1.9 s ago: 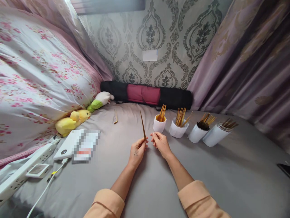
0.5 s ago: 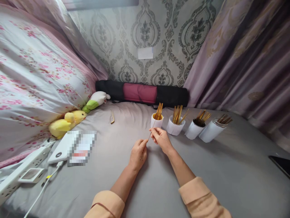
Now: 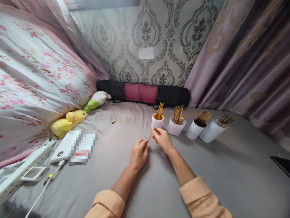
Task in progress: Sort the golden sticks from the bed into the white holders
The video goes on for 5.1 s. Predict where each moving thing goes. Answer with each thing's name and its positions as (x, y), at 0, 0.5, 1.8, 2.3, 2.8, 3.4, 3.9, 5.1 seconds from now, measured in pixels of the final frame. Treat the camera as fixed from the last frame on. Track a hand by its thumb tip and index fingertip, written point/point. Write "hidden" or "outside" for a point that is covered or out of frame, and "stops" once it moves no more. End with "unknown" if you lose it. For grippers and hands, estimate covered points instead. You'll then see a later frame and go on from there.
golden stick: (152, 132) (154, 131) (155, 130) (156, 131) (158, 132) (162, 132) (164, 131) (168, 114)
right hand: (153, 130)/(151, 132) (153, 129)/(151, 132) (155, 130)/(152, 131) (157, 129)/(154, 130) (162, 125)/(159, 126) (170, 121)/(167, 121) (175, 119)/(172, 121) (183, 99)/(181, 102)

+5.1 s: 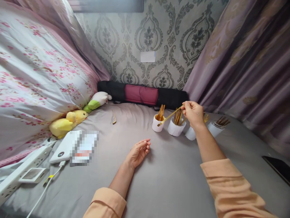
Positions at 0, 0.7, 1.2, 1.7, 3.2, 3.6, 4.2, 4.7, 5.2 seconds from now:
golden stick: (171, 115) (170, 110) (166, 114) stops
right hand: (185, 101)/(183, 104) (181, 96)/(179, 98) (172, 102)/(169, 104) (169, 106)/(166, 108) (167, 110)/(165, 111) (169, 110)/(166, 111) (169, 111)/(167, 111) (170, 112)/(168, 114) (163, 121)/(161, 125)

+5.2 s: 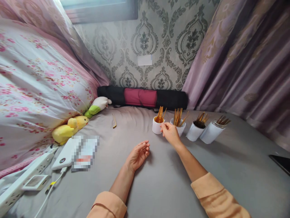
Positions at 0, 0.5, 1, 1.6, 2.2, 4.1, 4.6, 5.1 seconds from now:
left hand: (146, 144)/(147, 142) (146, 144)/(147, 142) (147, 143)/(148, 142) (139, 135)/(139, 134) (130, 129)/(129, 129) (114, 125)/(114, 125) (113, 124)/(113, 124) (116, 126)/(116, 126)
right hand: (162, 123)/(160, 127) (155, 134)/(153, 139) (155, 138)/(153, 142) stops

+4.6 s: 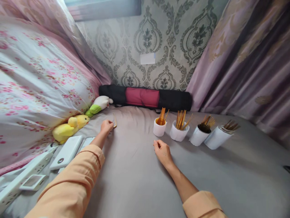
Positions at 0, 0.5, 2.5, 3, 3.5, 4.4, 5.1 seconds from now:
golden stick: (116, 122) (116, 123) hidden (116, 120) (118, 122) (123, 125) (132, 131)

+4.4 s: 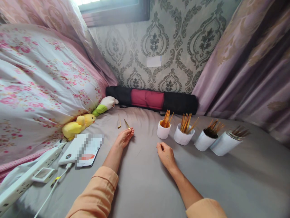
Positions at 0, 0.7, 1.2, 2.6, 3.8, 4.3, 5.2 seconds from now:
golden stick: (128, 126) (137, 132) (143, 136) (162, 141) (162, 144) (162, 144) (164, 142)
left hand: (132, 130)/(132, 128) (143, 137)/(143, 135) (150, 145)/(151, 142) (163, 160)/(167, 158) (165, 166)/(168, 162) (165, 164)/(167, 161) (159, 160)/(162, 154)
right hand: (158, 144)/(157, 149) (158, 143)/(157, 148) (160, 142)/(157, 146) (164, 138)/(160, 142) (161, 141)/(161, 146) (162, 141)/(160, 146) (165, 139)/(162, 142)

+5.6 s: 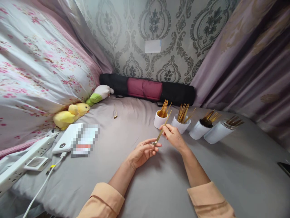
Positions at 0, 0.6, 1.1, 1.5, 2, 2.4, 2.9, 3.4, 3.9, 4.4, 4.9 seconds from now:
golden stick: (163, 129) (164, 130) (166, 131) (168, 131) (169, 130) (168, 131) (168, 128) (181, 119) (184, 108) (178, 105) (173, 106)
left hand: (154, 146)/(157, 140) (156, 148)/(157, 141) (157, 150)/(159, 142) (157, 150)/(159, 143) (157, 148)/(157, 142) (154, 145)/(155, 142) (151, 141)/(152, 139) (148, 139)/(151, 138) stops
right hand: (164, 127)/(160, 130) (168, 123)/(163, 125) (177, 119)/(172, 119) (181, 118)/(177, 117) (183, 118)/(179, 118) (184, 117)/(180, 119) (186, 114)/(182, 116) (199, 105)/(196, 107) (204, 93)/(200, 96) (197, 89)/(193, 91) (187, 91)/(184, 93)

